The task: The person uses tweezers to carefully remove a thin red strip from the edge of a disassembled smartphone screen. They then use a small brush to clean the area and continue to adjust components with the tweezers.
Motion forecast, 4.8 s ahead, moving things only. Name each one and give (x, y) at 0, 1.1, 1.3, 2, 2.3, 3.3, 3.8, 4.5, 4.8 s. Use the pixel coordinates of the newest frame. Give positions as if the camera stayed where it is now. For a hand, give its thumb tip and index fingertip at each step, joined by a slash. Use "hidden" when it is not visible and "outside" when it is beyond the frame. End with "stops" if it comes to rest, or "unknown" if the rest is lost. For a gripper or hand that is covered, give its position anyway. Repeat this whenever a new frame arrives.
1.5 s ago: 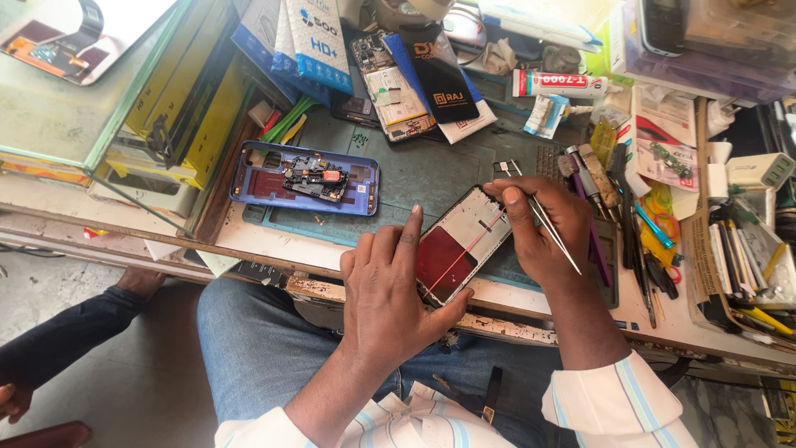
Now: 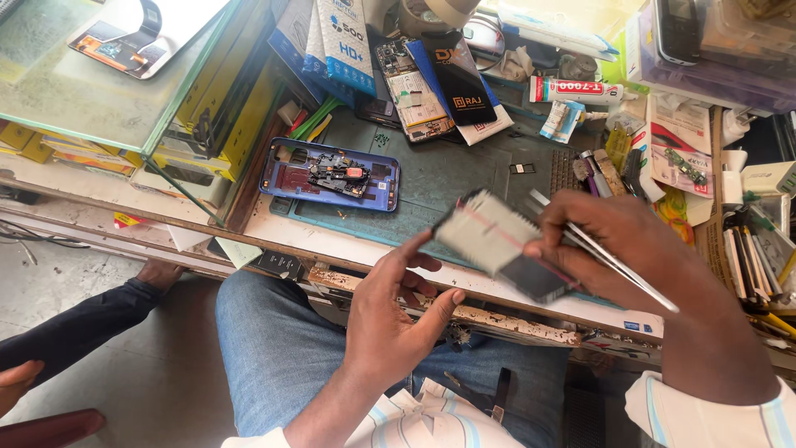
phone screen frame with thin red strip: (506, 246) (477, 239) stops
metal tweezers: (604, 254) (511, 221) (507, 235) (506, 240) (507, 242) (506, 226) (504, 239) stops
left hand: (458, 295)/(429, 229) (435, 266)/(422, 243) (432, 264)/(421, 246) (435, 262)/(427, 252) (434, 264)/(425, 252) (435, 261)/(426, 254) (435, 259)/(423, 247) stops
right hand: (530, 254)/(554, 240) (466, 221)/(450, 207) (461, 235)/(450, 219) (458, 240)/(460, 233) (459, 248)/(457, 238) (457, 228)/(454, 224) (456, 246)/(455, 240) stops

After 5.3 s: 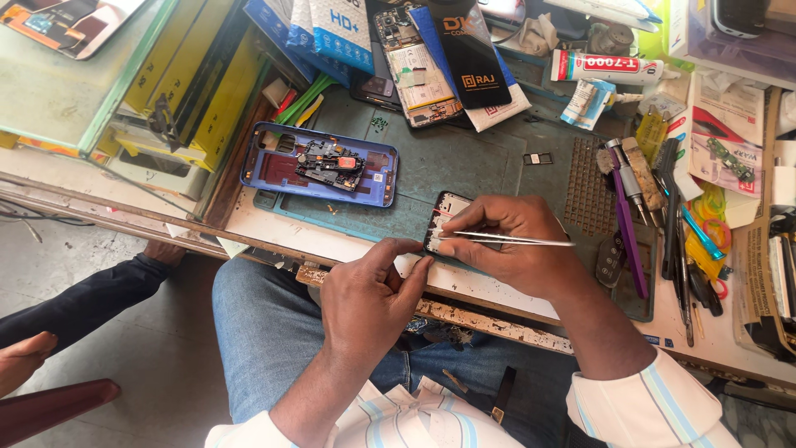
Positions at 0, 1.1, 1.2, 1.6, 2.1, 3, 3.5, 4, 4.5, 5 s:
metal tweezers: (507, 239) (502, 248) (503, 248) (501, 245) (502, 224) (501, 227) (504, 207) (503, 215) (505, 227) (500, 244)
right hand: (450, 248)/(450, 233) (447, 258)/(447, 244) (446, 257)/(447, 242) (444, 251)/(449, 242) (449, 221)/(454, 218) (447, 230)/(451, 223) (447, 213)/(449, 210) (445, 220)/(447, 219) (443, 241)/(448, 236) (447, 268)/(450, 252)

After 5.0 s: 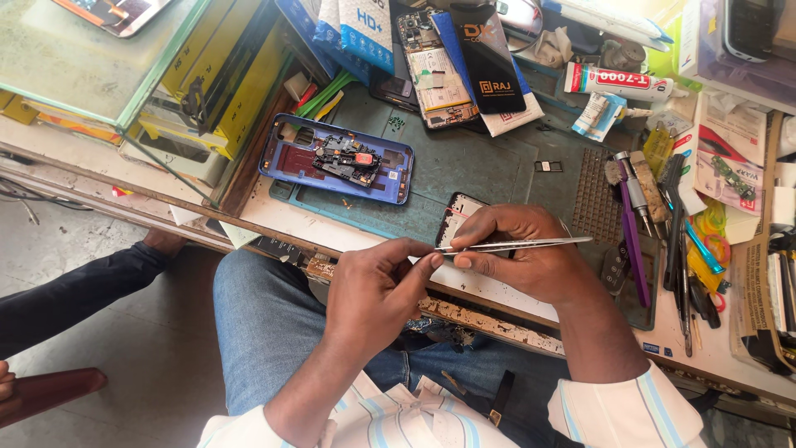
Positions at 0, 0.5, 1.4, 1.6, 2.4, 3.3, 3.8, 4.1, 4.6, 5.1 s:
phone screen frame with thin red strip: (485, 236) (488, 239) (506, 239) stops
metal tweezers: (515, 244) (528, 224) (526, 200) (528, 204) (528, 198) (524, 194) (521, 203) (526, 187) (530, 195) (539, 201)
left hand: (436, 259)/(435, 257) (450, 259)/(431, 218) (460, 245)/(441, 216) stops
right hand: (461, 265)/(465, 249) (471, 205)/(468, 196) (476, 205)/(467, 190) (481, 211)/(475, 203) (476, 199)/(475, 195) (472, 195)/(473, 191) (471, 210)/(472, 207) (474, 190)/(476, 187) (478, 191)/(479, 188) (481, 192)/(485, 188)

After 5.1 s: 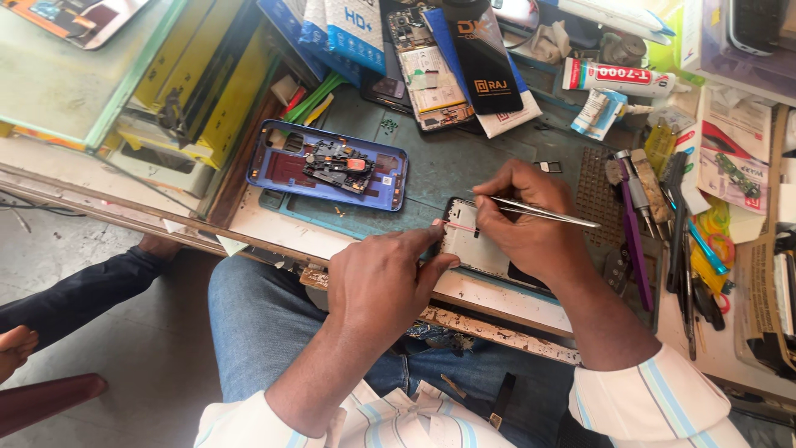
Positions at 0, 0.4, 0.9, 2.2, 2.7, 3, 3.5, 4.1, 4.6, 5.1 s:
metal tweezers: (537, 210) (527, 203) (522, 202) (518, 213) (522, 203) (527, 206) (568, 211) (659, 254) (664, 265) (677, 275)
right hand: (478, 201)/(482, 197) (468, 204)/(469, 197) (465, 204)/(468, 198) (461, 217)/(462, 211) (467, 204)/(471, 197) (469, 198)/(473, 195) (504, 209)/(508, 205) (591, 240)/(595, 235) (596, 246)/(602, 240) (610, 247)/(615, 247)

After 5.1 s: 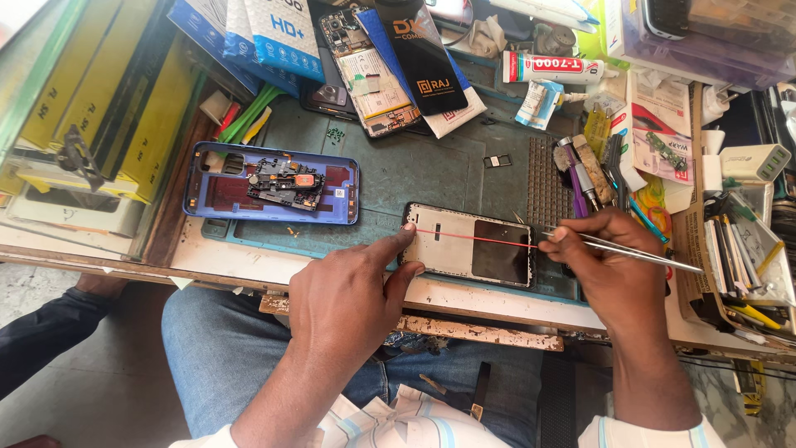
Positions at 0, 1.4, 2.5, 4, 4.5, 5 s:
metal tweezers: (622, 250) (597, 274) (597, 272) (602, 249) (602, 247) (599, 240)
left hand: (415, 267)/(407, 227) (476, 265)/(455, 204) (506, 276)/(470, 198) (500, 281)/(469, 203) stops
right hand: (560, 230)/(564, 230) (554, 252)/(558, 240) (553, 244)/(559, 231) (548, 228)/(550, 216) (546, 227)/(548, 218) (542, 226)/(539, 218)

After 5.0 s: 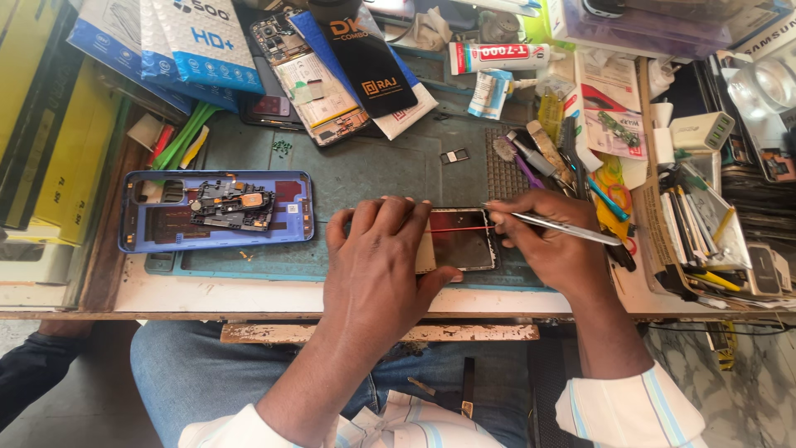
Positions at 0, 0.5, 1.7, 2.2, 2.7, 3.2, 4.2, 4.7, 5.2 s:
metal tweezers: (553, 224) (561, 219) (552, 233) (551, 225) (542, 220) (499, 203) (492, 192) (498, 193) (463, 180)
left hand: (457, 278)/(420, 203) (457, 282)/(423, 206) (437, 269)/(364, 191) (442, 270)/(370, 193) (440, 267)/(370, 192) (440, 268)/(369, 192) (441, 265)/(358, 179) (443, 266)/(344, 183) (443, 265)/(343, 182)
right hand: (498, 216)/(494, 208) (509, 213)/(507, 200) (507, 229)/(501, 213) (504, 226)/(497, 212) (493, 222)/(490, 209) (454, 215)/(446, 199) (438, 203)/(433, 187) (445, 202)/(438, 188) (412, 197)/(406, 182)

